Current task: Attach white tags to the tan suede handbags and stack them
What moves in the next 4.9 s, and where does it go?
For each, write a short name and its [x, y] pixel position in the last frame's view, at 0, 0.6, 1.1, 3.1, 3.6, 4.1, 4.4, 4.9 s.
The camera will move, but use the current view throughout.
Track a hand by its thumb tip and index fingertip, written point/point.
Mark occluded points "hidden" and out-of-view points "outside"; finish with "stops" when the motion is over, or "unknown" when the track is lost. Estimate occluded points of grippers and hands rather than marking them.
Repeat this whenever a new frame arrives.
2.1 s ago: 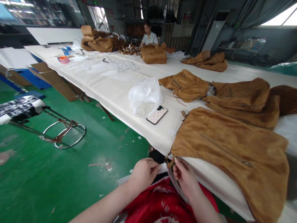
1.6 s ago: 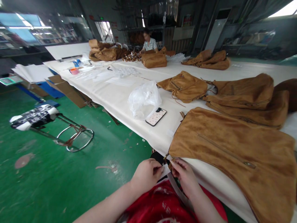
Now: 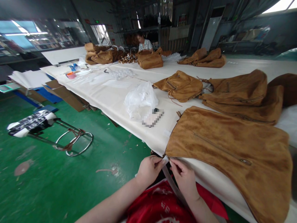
tan suede handbag: [231, 151] [230, 150] [229, 149] hidden hidden hidden [226, 150] [220, 148]
piece of clear tape: hidden hidden hidden hidden hidden outside [205, 174] [163, 165]
left hand: [164, 161]/[162, 170] [163, 159]/[164, 167] [165, 156]/[167, 162] unknown
right hand: [171, 164]/[169, 161] [171, 162]/[168, 161] [171, 162]/[170, 160] outside outside outside [209, 182]/[208, 188] [163, 164]/[165, 172]

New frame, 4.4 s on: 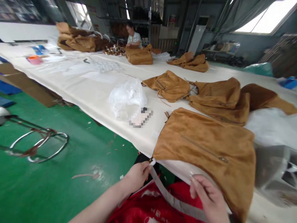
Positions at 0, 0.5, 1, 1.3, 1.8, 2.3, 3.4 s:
white paper strip: [153, 163] [151, 165] [151, 167] [151, 169] [150, 174] [143, 172] [144, 185]
piece of clear tape: [191, 175] [151, 168] [152, 171] hidden hidden hidden hidden
left hand: [150, 166]/[149, 175] [148, 172]/[147, 177] [151, 164]/[149, 175] [151, 170]/[149, 177] [152, 169]/[151, 181] [146, 178]/[148, 176] [152, 179]/[148, 187]
right hand: [195, 182]/[193, 188] [150, 167]/[152, 175] [152, 171]/[151, 177] [151, 171]/[151, 177] [149, 169]/[152, 175] [151, 167]/[151, 180] [151, 170]/[154, 178]

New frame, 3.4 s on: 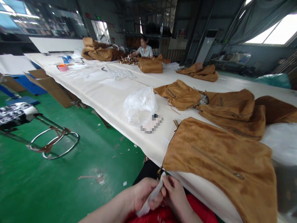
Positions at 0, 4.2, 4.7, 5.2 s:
tan suede handbag: [223, 162] [208, 154] stops
right hand: [163, 177]/[164, 186] outside unknown

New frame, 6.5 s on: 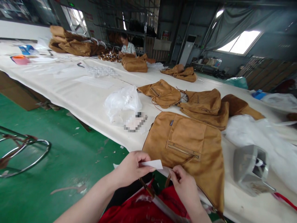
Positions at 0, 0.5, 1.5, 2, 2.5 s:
tan suede handbag: [187, 146] [185, 148] [181, 148] [182, 150] [186, 152]
white paper strip: [152, 165] [149, 170] [148, 178] [157, 180] [168, 178]
left hand: [153, 169]/[147, 170] [152, 173]/[145, 177] [149, 182]/[145, 185] [159, 182]/[154, 184] [170, 175]/[166, 185]
right hand: [172, 170]/[172, 175] [169, 186]/[168, 187] [172, 176]/[172, 174] [166, 179]/[164, 173] [180, 174]/[174, 166]

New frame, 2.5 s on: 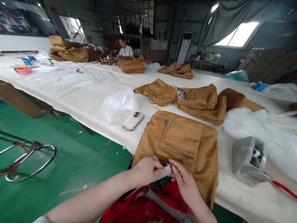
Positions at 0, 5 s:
tan suede handbag: [179, 146] [185, 147]
white paper strip: [164, 172] [178, 170]
left hand: [165, 169]/[162, 179] [188, 165]/[186, 167]
right hand: [175, 168]/[170, 161] [190, 164]/[187, 172]

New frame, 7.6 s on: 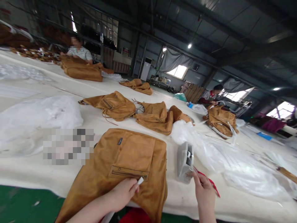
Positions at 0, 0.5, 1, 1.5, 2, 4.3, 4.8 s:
tan suede handbag: [125, 167] [132, 167] [131, 163] [132, 164] [133, 162] [127, 155] [127, 155]
white paper strip: [140, 181] [140, 186] [140, 187] [138, 189] [139, 188] [140, 189] hidden
phone in pale patterned case: [69, 146] [69, 146] [69, 146] [69, 146] [69, 146] [178, 139] [177, 156]
piece of clear tape: [193, 171] [169, 180] [140, 191] hidden hidden hidden hidden
left hand: [137, 184]/[138, 193] [138, 189]/[137, 200] [137, 192]/[137, 199] [141, 185]/[135, 201] unknown

